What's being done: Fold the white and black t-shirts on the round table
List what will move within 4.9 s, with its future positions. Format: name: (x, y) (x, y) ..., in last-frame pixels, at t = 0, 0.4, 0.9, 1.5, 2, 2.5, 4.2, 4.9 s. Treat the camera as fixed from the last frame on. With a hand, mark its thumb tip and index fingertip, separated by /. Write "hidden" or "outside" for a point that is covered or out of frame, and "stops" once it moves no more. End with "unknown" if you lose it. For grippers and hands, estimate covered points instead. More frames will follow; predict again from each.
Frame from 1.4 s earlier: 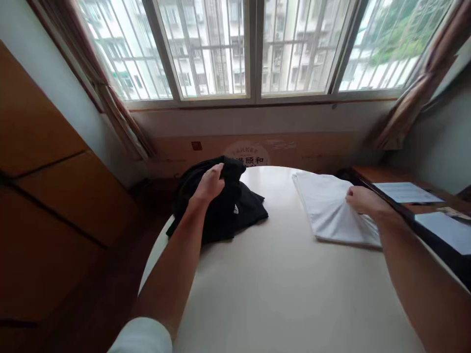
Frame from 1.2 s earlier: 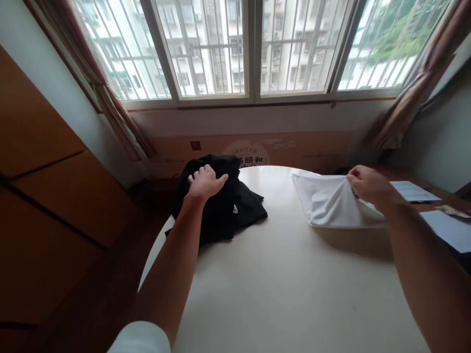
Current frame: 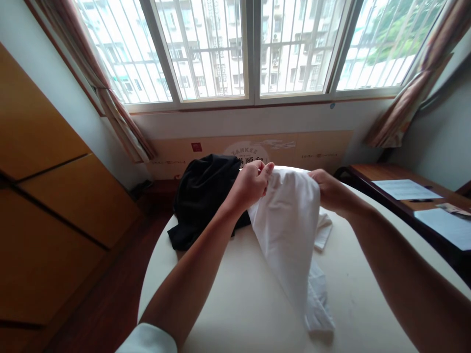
white t-shirt: (291, 233) (296, 234) (297, 230) (293, 193) (303, 222) (290, 231) (278, 204) (307, 210)
left hand: (274, 166)/(267, 179) (284, 193)/(281, 198) (277, 193)/(279, 196) (246, 149)/(248, 154) (255, 165)/(258, 167) (262, 173)/(258, 179) unknown
right hand: (290, 195)/(301, 201) (285, 196)/(285, 190) (296, 191)/(295, 187) (348, 152)/(346, 150) (353, 148)/(351, 140) (313, 194)/(302, 193) (373, 177)/(363, 176) (326, 161)/(323, 160)

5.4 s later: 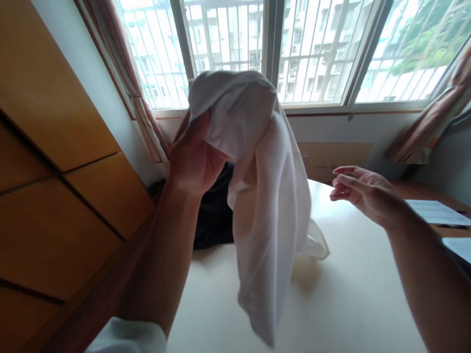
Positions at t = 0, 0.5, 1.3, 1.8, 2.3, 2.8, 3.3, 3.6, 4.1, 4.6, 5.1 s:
white t-shirt: (265, 186) (233, 220) (236, 201) stops
left hand: (208, 106)/(222, 88) (244, 191)/(224, 173) (251, 213)/(244, 199) (290, 274)/(291, 268) (284, 270)/(284, 242) (293, 290)/(290, 241) stops
right hand: (337, 178)/(335, 174) (310, 207)/(313, 210) (303, 235)/(301, 240) (301, 254)/(302, 262) (291, 275)/(283, 242) (290, 285)/(282, 241) stops

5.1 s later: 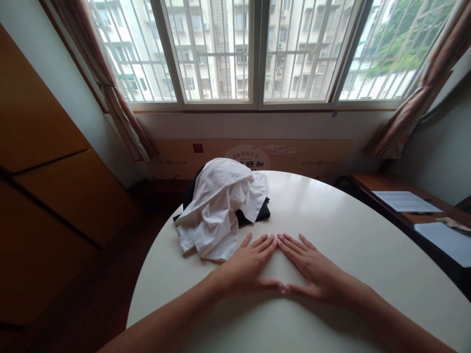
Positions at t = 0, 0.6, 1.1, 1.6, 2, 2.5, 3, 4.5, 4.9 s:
white t-shirt: (219, 205) (219, 205) (219, 205) (219, 205) (228, 199) (285, 192) (318, 242) (280, 221) (275, 218)
right hand: (283, 289)/(274, 242) (283, 289)/(274, 242) (284, 288)/(274, 243) (292, 253)/(307, 267) (299, 240)/(293, 246) (293, 235)/(305, 209) (339, 219)/(333, 223) (327, 232)/(319, 238) (339, 238)/(326, 236)

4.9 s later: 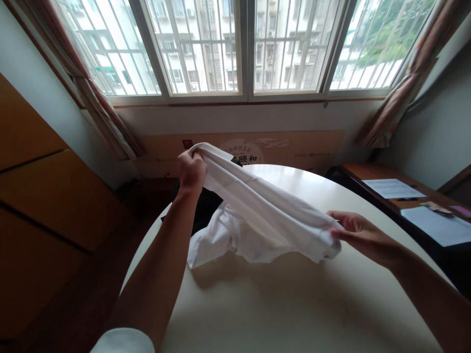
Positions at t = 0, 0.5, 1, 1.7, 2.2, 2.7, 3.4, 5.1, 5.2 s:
white t-shirt: (259, 216) (268, 230) (262, 215) (287, 245) (295, 246) (289, 242) (285, 241) (292, 276) (296, 274)
left hand: (197, 149)/(203, 155) (280, 209)/(275, 212) (234, 153)/(232, 162) (232, 167)/(229, 175) (220, 168)/(216, 177) (260, 207)/(260, 200) (283, 230)/(278, 219) (234, 322)/(237, 336) (253, 311)/(258, 323)
right hand: (329, 231)/(317, 229) (326, 221)/(322, 211) (319, 225)/(316, 221) (348, 211)/(351, 209) (368, 193)/(360, 199) (324, 198)/(328, 197) (296, 218)/(293, 204) (346, 197)/(336, 210) (337, 202)/(330, 207)

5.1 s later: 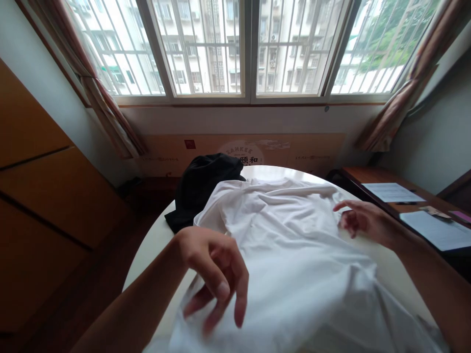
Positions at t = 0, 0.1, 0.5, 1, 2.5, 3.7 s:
white t-shirt: (291, 265) (295, 265) (289, 263) (282, 257) (279, 244) (285, 245)
left hand: (238, 303)/(239, 319) (255, 296)/(258, 310) (217, 192)/(215, 189) (201, 173)/(199, 168) (218, 147)/(222, 145) (269, 185)/(259, 176)
right hand: (344, 197)/(335, 209) (335, 202)/(328, 207) (319, 246)/(312, 216) (323, 239)/(318, 233) (285, 190)/(289, 182) unknown

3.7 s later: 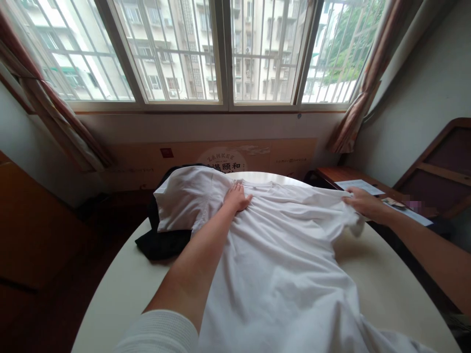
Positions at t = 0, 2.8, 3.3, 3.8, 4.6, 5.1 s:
white t-shirt: (272, 255) hidden hidden (273, 273) (268, 255) (268, 253)

